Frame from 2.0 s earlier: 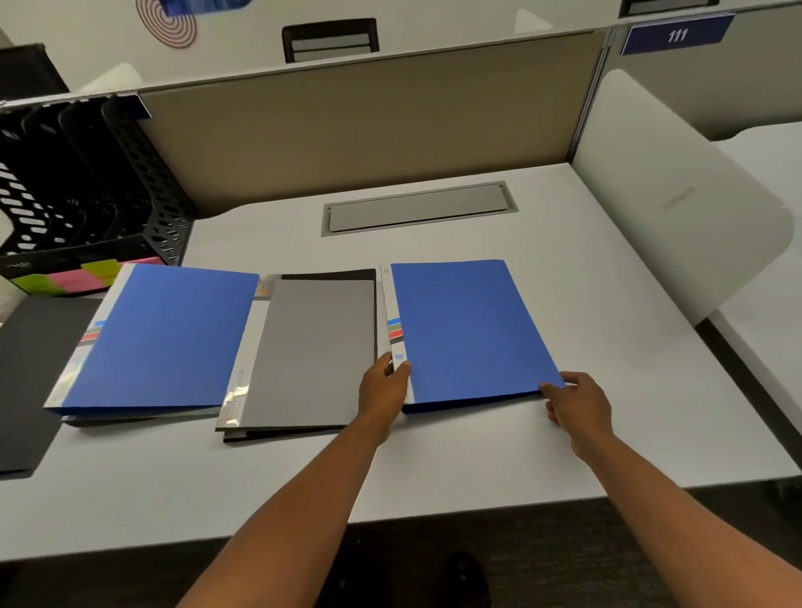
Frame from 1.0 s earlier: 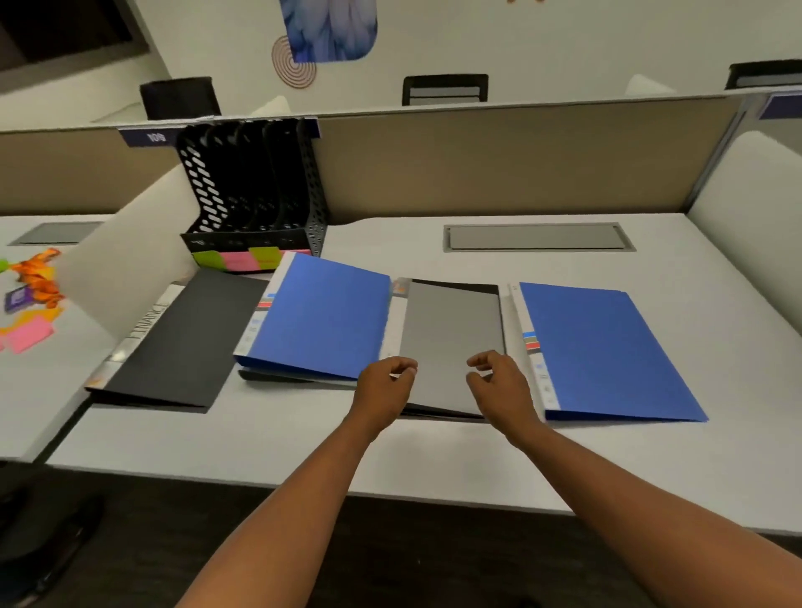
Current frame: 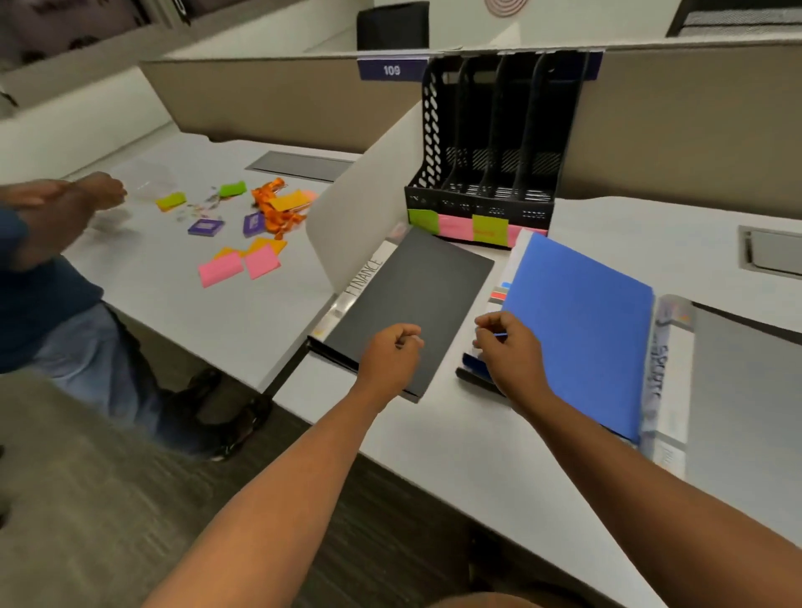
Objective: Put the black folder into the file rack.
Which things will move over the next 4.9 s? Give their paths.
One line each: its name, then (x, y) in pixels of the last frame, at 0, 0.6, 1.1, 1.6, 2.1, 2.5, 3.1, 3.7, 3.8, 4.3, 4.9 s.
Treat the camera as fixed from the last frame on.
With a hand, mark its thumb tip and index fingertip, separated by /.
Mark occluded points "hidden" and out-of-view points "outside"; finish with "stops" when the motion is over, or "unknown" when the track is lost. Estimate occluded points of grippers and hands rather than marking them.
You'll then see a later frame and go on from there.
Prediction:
black folder with bold FINANCE label: (407, 301) (407, 301) (413, 310) (412, 297) (401, 217) (422, 160) (451, 138) (538, 49) (535, 44) (535, 42) (517, 77)
left hand: (416, 340)/(421, 332) (385, 292)/(381, 283) (373, 277)/(375, 276) (371, 252)/(373, 252) (376, 197)/(379, 184) (399, 171)/(402, 146) (459, 221)/(452, 163) (475, 244)/(489, 245) (479, 235)/(492, 235) (484, 199)/(478, 192) (479, 203)/(480, 196)
right hand: (484, 331)/(477, 325) (428, 293)/(425, 289) (410, 306)/(416, 309) (402, 296)/(411, 300) (400, 191)/(399, 210) (431, 142)/(419, 148) (461, 148)/(468, 159) (529, 78)/(543, 71) (527, 75)/(539, 71) (514, 89)/(526, 86) (497, 132)/(511, 127)

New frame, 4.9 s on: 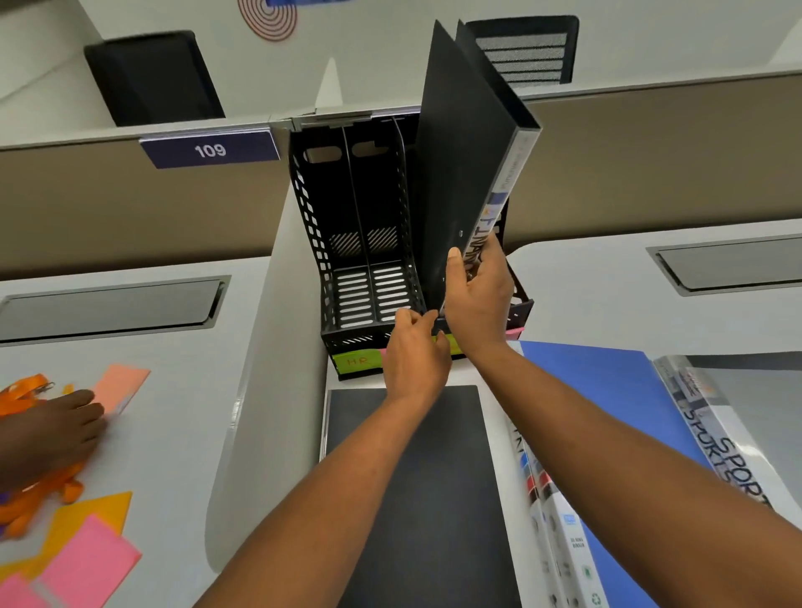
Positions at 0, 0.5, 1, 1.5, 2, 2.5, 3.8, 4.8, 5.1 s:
black folder with bold FINANCE label: (466, 169) (426, 198) (412, 191) (421, 194) (421, 212) stops
black folder with gray-white spine: (426, 501) (426, 501) (426, 501) (426, 501) (426, 501) (425, 478) (450, 385) (601, 233) (566, 194)
left hand: (444, 330)/(435, 316) (397, 329)/(403, 324) (393, 320)/(396, 324) (399, 342)/(389, 304) (380, 436)/(361, 403) (367, 535)/(335, 506) (427, 532)/(417, 457) (524, 408)/(493, 389) (494, 365)/(470, 342)
right hand: (458, 246)/(468, 231) (415, 273)/(430, 241) (405, 264)/(422, 228) (407, 276)/(423, 255) (440, 421)/(446, 394) (428, 544)/(444, 501) (390, 444)/(420, 417) (757, 262)/(776, 231) (652, 235)/(695, 185)

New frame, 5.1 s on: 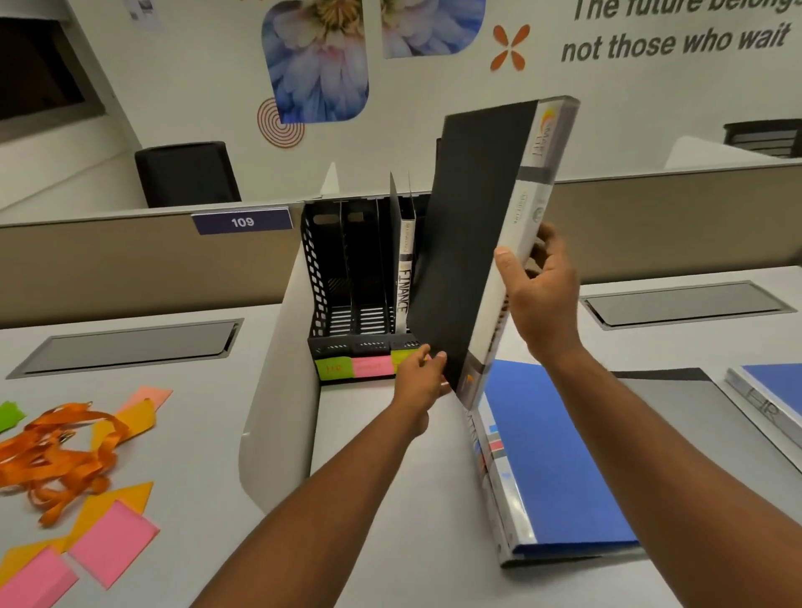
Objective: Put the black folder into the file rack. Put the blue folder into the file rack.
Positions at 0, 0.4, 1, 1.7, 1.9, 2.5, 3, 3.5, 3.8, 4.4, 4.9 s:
black folder with gray-white spine: (486, 244) (458, 217) (428, 207) (415, 229) (412, 249) (411, 261) stops
blue ADMIN folder: (551, 464) (551, 464) (551, 464) (551, 464) (551, 464) (551, 464) (551, 464) (551, 464) (557, 450) (535, 430) (530, 361)
left hand: (443, 356)/(429, 346) (415, 329)/(426, 323) (409, 335)/(394, 331) (388, 364)/(397, 337) (388, 370)/(394, 336) (400, 384)/(402, 352) (427, 425)/(431, 394) (496, 460)/(474, 441) (503, 461)/(494, 463) (507, 436)/(492, 431) (514, 422)/(507, 393)
right hand: (500, 249)/(521, 226) (446, 253)/(460, 231) (411, 241)/(424, 223) (401, 268)/(412, 261) (400, 292)/(404, 284) (423, 339)/(430, 314) (488, 399)/(478, 377) (527, 447)/(523, 441) (533, 453)/(524, 443) (535, 424)/(524, 417) (467, 363)/(530, 326)

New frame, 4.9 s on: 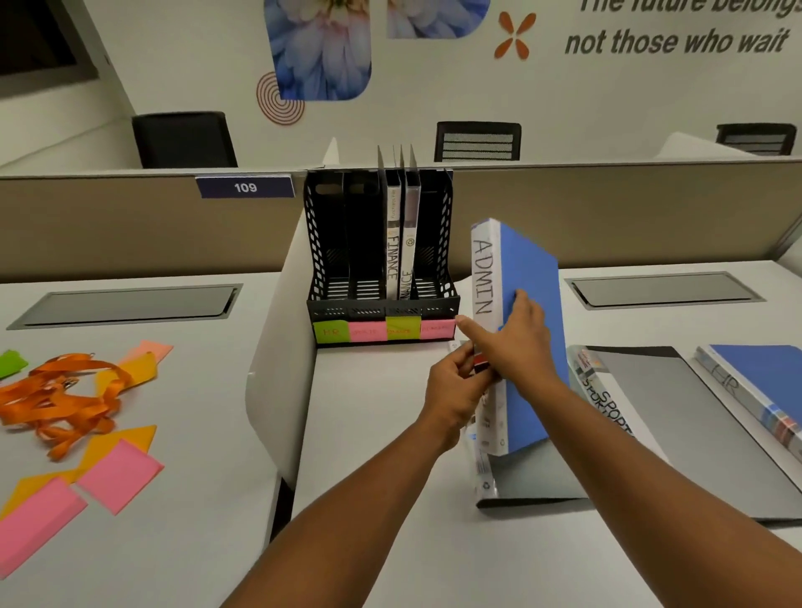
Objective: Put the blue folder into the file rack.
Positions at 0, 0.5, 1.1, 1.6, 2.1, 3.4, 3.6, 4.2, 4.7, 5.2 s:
blue ADMIN folder: (516, 326) (469, 310) (517, 274) (496, 234) (485, 200) (480, 179) (457, 175) (442, 190) (438, 212) (433, 231)
left hand: (499, 372)/(493, 346) (455, 378)/(449, 339) (444, 370)/(469, 395) (431, 317)/(448, 331) (426, 303)/(438, 300) (439, 296)/(437, 266) (423, 308)/(427, 278) (418, 310)/(422, 309) (418, 318)/(421, 324) (419, 321)/(423, 324)
right hand: (459, 318)/(519, 289) (427, 319)/(472, 274) (475, 292)/(508, 265) (469, 246)/(500, 226) (471, 205)/(493, 193) (472, 178)/(490, 162) (447, 179)/(468, 160) (430, 202)/(452, 185) (424, 246)/(445, 235) (419, 264)/(436, 254)

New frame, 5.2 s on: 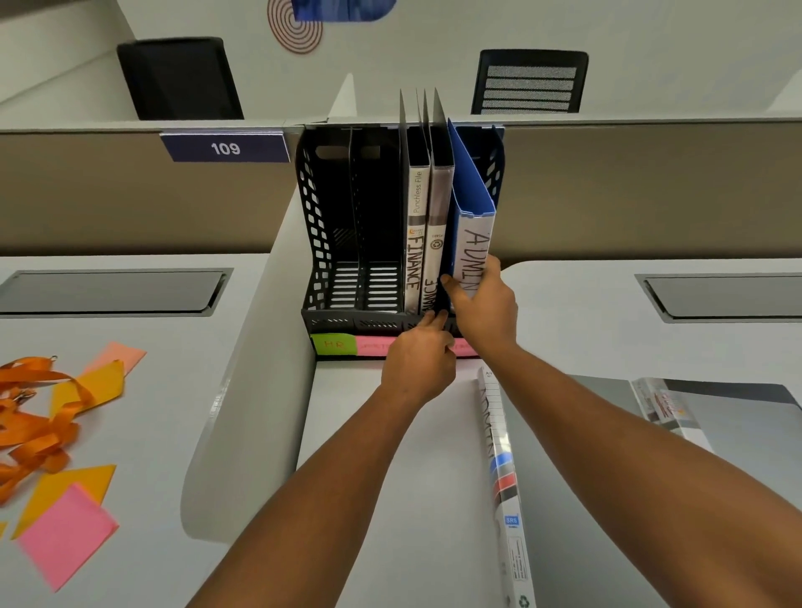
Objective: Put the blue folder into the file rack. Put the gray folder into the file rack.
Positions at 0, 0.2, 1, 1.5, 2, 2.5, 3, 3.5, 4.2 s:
gray ADMIN folder: (583, 501) (583, 501) (583, 501) (594, 502) (649, 446) (675, 274) (649, 176) (549, 151) (515, 189)
left hand: (443, 347)/(448, 348) (446, 360)/(453, 353) (493, 466)/(474, 443) (503, 453)/(508, 456) (586, 398)/(622, 379) (573, 372)/(554, 374) (531, 324)/(539, 330) (490, 337)/(496, 343) (457, 355)/(455, 323)
right hand: (448, 273)/(473, 258) (447, 277)/(474, 262) (532, 451)/(549, 431) (546, 466)/(557, 451) (607, 374)/(632, 368) (748, 258)/(749, 255) (660, 194)/(701, 164) (532, 169)/(574, 141) (496, 227)/(527, 212)

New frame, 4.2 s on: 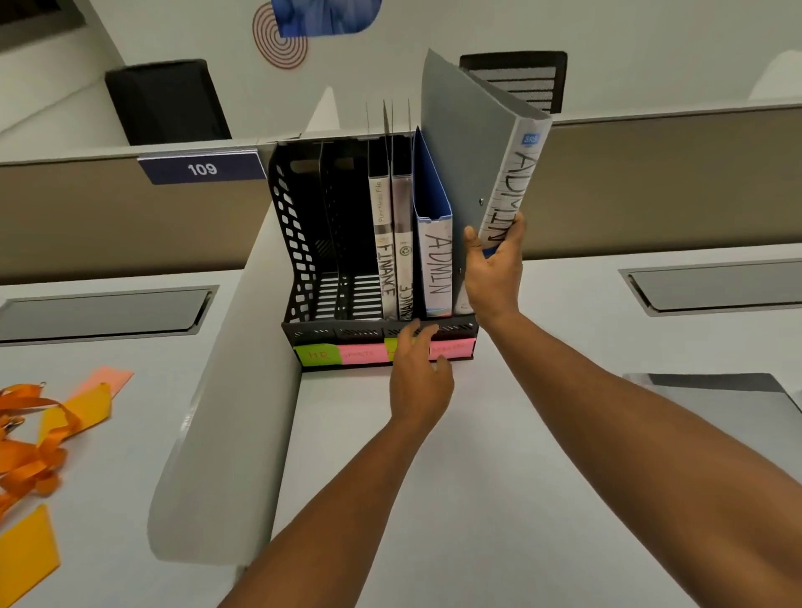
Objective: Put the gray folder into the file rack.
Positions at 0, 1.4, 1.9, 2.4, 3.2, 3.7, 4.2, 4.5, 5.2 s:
gray ADMIN folder: (482, 182) (470, 233) (470, 233) (470, 233) (470, 233) (470, 233) (470, 233) (470, 233) hidden
gray SPORTS folder: (733, 420) (733, 420) (733, 420) (733, 420) outside (696, 369) (511, 384) (548, 272) (436, 102)
left hand: (439, 355)/(435, 322) (483, 444)/(495, 441) (544, 486)/(551, 474) (659, 525)/(647, 499) (661, 521)/(644, 496) (572, 479)/(562, 441) (428, 474)/(441, 461) (413, 456)/(425, 453) (366, 297)/(390, 302)
right hand: (466, 223)/(499, 205) (517, 427)/(517, 409) (610, 512)/(613, 485) (705, 539)/(760, 502) (727, 499)/(751, 481) (673, 455)/(730, 411) (495, 450)/(520, 404) (515, 403)/(566, 341) (386, 309)/(443, 225)

